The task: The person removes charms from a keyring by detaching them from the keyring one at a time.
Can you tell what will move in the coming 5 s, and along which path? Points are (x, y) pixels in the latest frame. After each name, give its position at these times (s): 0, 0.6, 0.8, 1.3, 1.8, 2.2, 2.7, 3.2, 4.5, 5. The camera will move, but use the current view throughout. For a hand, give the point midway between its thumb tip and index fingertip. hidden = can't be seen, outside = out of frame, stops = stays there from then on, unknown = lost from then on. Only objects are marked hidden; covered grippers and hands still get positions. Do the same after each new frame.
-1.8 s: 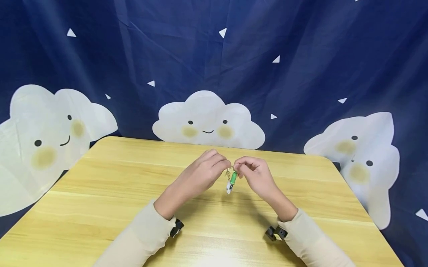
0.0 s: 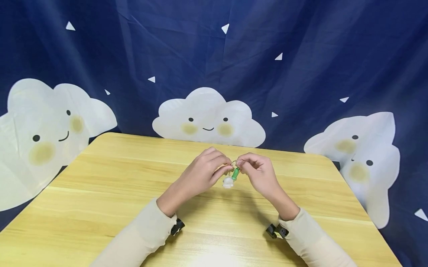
left hand: (231, 168) (228, 161) stops

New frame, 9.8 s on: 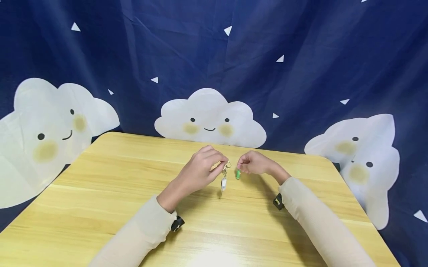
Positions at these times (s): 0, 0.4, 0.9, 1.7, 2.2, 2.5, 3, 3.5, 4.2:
left hand: (225, 163) (224, 163) (225, 164) (224, 163) (223, 162) (221, 160) (221, 159) stops
right hand: (238, 169) (237, 167) (239, 164) (239, 159) (231, 165) (224, 170) (220, 173) (222, 172) (229, 167)

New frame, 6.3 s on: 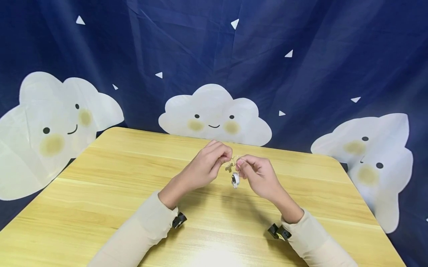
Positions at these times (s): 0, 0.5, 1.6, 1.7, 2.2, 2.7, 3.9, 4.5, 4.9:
white astronaut charm: (235, 179) (244, 182) (248, 181) (248, 179) (247, 178) (242, 180) stops
keyring with brass key: (230, 166) (234, 169) (238, 169) (238, 169) (240, 167) (236, 168) (236, 167) (233, 167) (233, 168)
left hand: (228, 159) (232, 161) (234, 163) (233, 161) (237, 165) (235, 165) (234, 167) (231, 161) (233, 160)
right hand: (238, 167) (243, 169) (248, 169) (247, 169) (246, 167) (243, 167) stops

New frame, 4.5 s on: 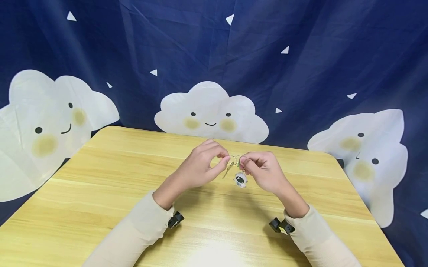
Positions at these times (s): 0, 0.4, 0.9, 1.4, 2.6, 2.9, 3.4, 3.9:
white astronaut charm: (241, 179) (238, 179) (236, 178) (231, 181) (231, 176) (233, 176) stops
right hand: (241, 165) (238, 166) (237, 164) (237, 162) (236, 158) (237, 156) stops

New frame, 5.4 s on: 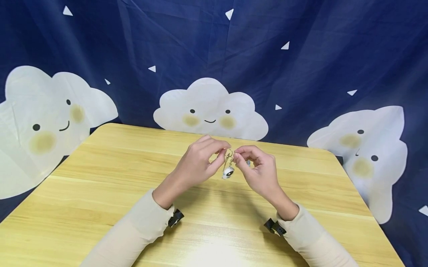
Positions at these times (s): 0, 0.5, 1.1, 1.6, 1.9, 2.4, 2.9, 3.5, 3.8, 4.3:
keyring with brass key: (227, 159) (228, 161) (227, 160) (228, 163) (227, 163) (227, 163) (227, 163) (223, 160) (221, 161) (218, 173)
left hand: (225, 151) (227, 154) (226, 153) (227, 157) (226, 156) (227, 156) (226, 156) (222, 153) (221, 155) (218, 168)
right hand: (234, 155) (235, 155) (234, 156) (235, 156) (235, 156) (235, 156) (236, 156) (236, 155) (234, 157) (228, 166)

